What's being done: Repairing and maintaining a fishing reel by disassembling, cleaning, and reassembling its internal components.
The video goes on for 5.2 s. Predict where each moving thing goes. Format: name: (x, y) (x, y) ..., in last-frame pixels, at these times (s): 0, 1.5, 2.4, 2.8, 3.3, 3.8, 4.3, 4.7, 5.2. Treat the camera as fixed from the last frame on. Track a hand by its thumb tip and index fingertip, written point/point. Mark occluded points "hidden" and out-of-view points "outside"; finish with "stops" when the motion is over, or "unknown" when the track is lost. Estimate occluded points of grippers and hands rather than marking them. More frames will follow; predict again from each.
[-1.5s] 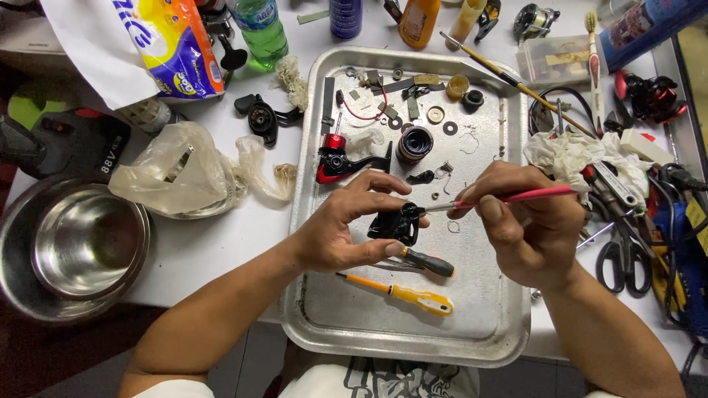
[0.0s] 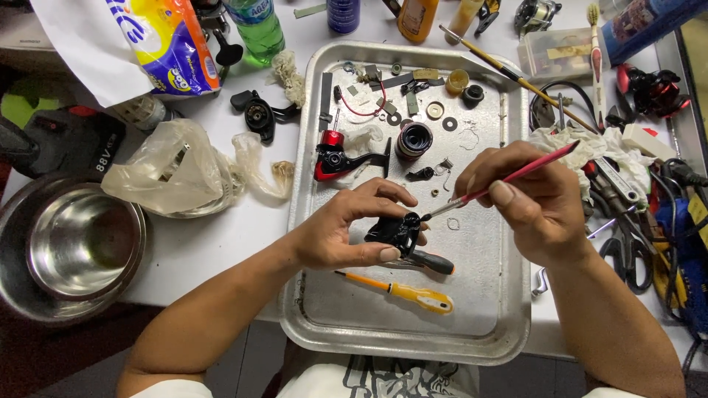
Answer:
pink-handled paintbrush: (501, 181) (494, 206) (497, 217) (484, 227) (501, 224) (499, 215) (500, 223) (489, 239) (503, 242)
right hand: (493, 189)/(476, 186) (478, 210)/(464, 206) (475, 221)/(458, 216) (468, 232)/(446, 230) (480, 216)/(463, 221) (473, 215)/(464, 208) (470, 208)/(461, 218) (459, 232)/(452, 221) (475, 230)/(467, 221)

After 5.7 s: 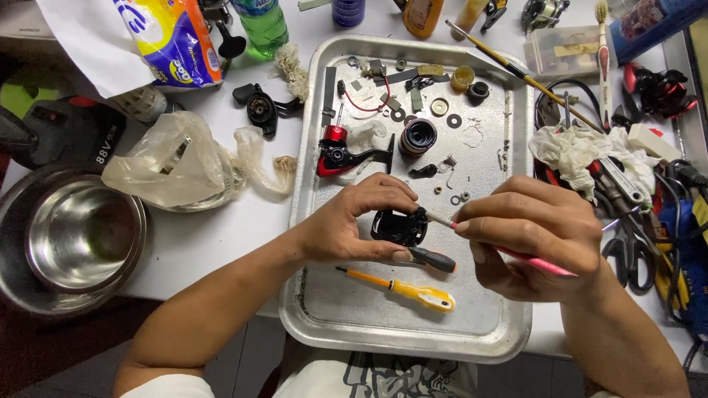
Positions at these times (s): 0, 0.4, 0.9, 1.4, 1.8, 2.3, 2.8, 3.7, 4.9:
black fishing reel rotor: (399, 226) (402, 226) (400, 224) (400, 229) (394, 210) (394, 213) (382, 173) (409, 213) (407, 205)
pink-handled paintbrush: (499, 245) (493, 256) (500, 237) (536, 204) (498, 164) (449, 177) (512, 143) (536, 107) (492, 49)
left hand: (402, 259)/(418, 215) (402, 246)/(417, 213) (394, 237)/(418, 215) (398, 253)/(416, 212) (383, 233)/(413, 197) (371, 238)/(409, 188) (367, 196)/(378, 155) (411, 241)/(418, 196) (413, 230)/(417, 189)
right hand: (474, 235)/(461, 225) (468, 244)/(455, 234) (477, 226)/(465, 220) (520, 215)/(500, 203) (454, 195)/(466, 158) (420, 244)/(426, 175) (479, 159)/(479, 136) (512, 108)/(508, 75) (479, 50)/(480, 58)

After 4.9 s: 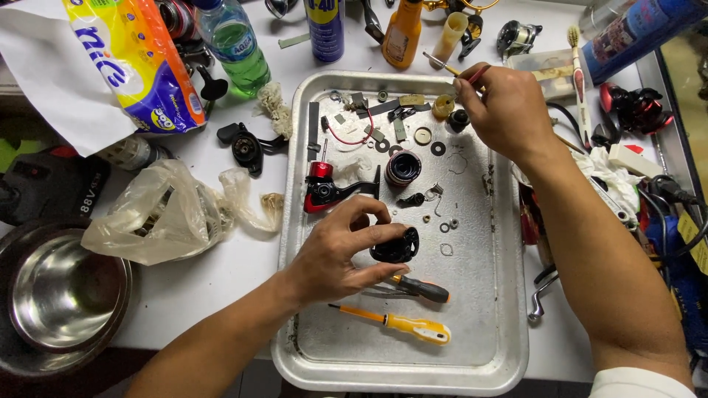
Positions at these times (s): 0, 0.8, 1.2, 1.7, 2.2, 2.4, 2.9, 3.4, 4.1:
black fishing reel rotor: (395, 244) (382, 231) (386, 246) (388, 253) stops
pink-handled paintbrush: (470, 81) (536, 135) (485, 231) (480, 232) (469, 248) (472, 241) (463, 243) (463, 236) (470, 248)
left hand: (403, 270)/(405, 228) (394, 255)/(390, 215) (393, 273)/(393, 230) (395, 280)/(398, 239) (396, 282)/(399, 241) (397, 283)/(400, 242) (401, 287)/(403, 248) (403, 289)/(405, 249) (394, 284)/(400, 242)
right hand: (457, 82)/(459, 89) (519, 130)/(499, 140) (465, 233)/(444, 237) (454, 233)/(442, 235) (441, 248)/(432, 251) (446, 242)/(437, 246) (439, 247)/(428, 253) (439, 238)/(434, 247) (443, 247)/(434, 250)

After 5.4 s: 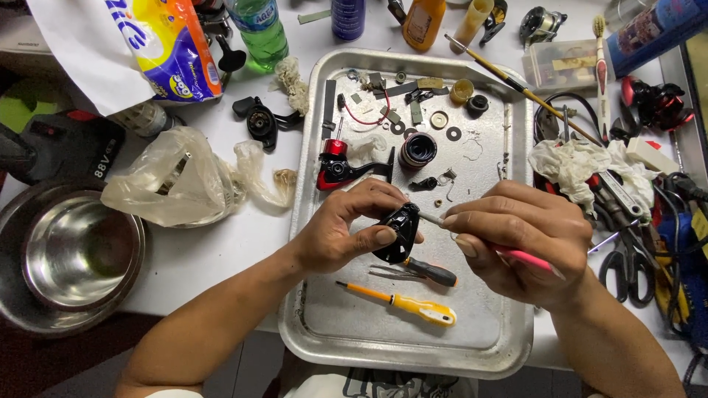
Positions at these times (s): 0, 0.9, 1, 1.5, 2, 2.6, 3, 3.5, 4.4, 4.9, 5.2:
pink-handled paintbrush: (489, 244) (490, 241) (487, 233) (508, 223) (506, 222) (521, 227) (511, 219) (510, 228) (511, 238) (514, 259) (500, 238)
left hand: (389, 235)/(407, 213) (413, 255)/(413, 214) (415, 256)/(415, 215) (408, 253)/(411, 216) (404, 255)/(411, 216) (406, 257)/(413, 219) (408, 262)/(412, 225) (406, 260)/(415, 225) (406, 261)/(415, 224) (407, 259)/(413, 218) (402, 254)/(411, 217)
right hand: (457, 238)/(453, 220) (461, 234)/(459, 225) (459, 221)/(456, 220) (498, 221)/(481, 215) (490, 219)/(467, 216) (503, 220)/(481, 223) (493, 213)/(474, 219) (490, 224)/(465, 223) (489, 233)/(468, 229) (489, 253)/(478, 237) (482, 236)/(470, 225)

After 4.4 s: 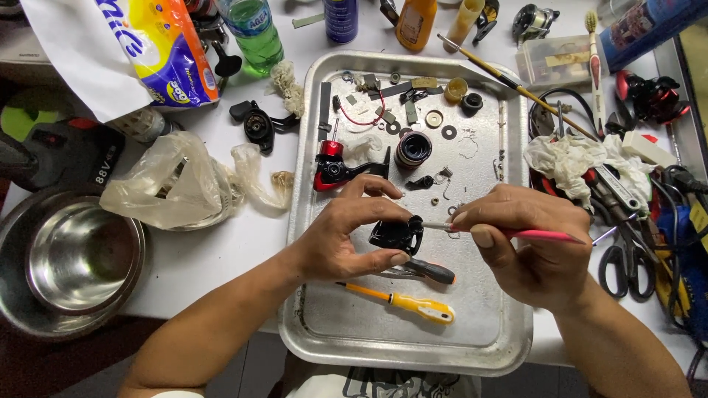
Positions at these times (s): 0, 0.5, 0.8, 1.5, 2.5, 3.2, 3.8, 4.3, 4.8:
black fishing reel rotor: (397, 234) (396, 231) (396, 231) (394, 238) (395, 241) (397, 246) stops
pink-handled paintbrush: (501, 232) (504, 252) (490, 232) (511, 218) (496, 235) (499, 240) (493, 231) (499, 237) (491, 230)
left hand: (401, 259)/(409, 221) (402, 256)/(408, 216) (396, 252)/(405, 215) (401, 262)/(408, 227) (394, 261)/(408, 225) (394, 269)/(410, 231) (404, 274)/(418, 237) (390, 269)/(413, 236) (407, 275)/(418, 241)
right hand: (479, 228)/(460, 224) (479, 247)/(469, 231) (472, 231)/(462, 221) (493, 213)/(477, 214) (468, 235)/(456, 226) (467, 242)/(456, 236) (461, 233)/(469, 225) (472, 243)/(457, 231) (455, 231)/(469, 231)

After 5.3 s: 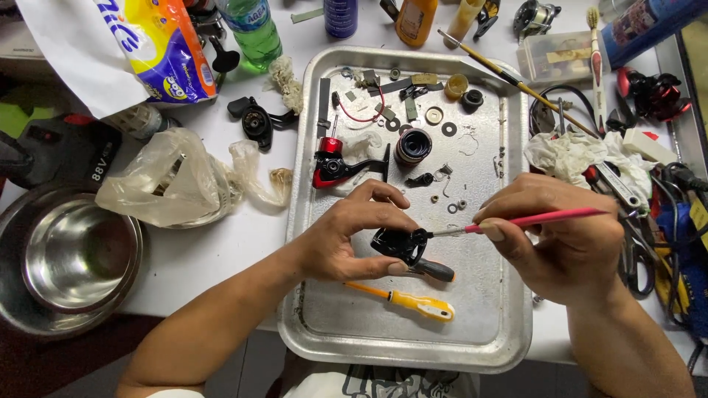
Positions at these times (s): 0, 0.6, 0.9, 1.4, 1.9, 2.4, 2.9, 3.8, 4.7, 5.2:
pink-handled paintbrush: (518, 222) (496, 244) (499, 228) (511, 237) (500, 234) (504, 253) (503, 251) (499, 219) (502, 217) (498, 244)
right hand: (484, 224)/(483, 220) (459, 243)/(469, 235) (464, 218)/(488, 238) (474, 239)/(474, 227) (468, 239)/(462, 230) (477, 248)/(463, 251) (473, 249)/(463, 246) (477, 232)/(456, 227) (478, 226)/(462, 219) (467, 239)/(458, 239)

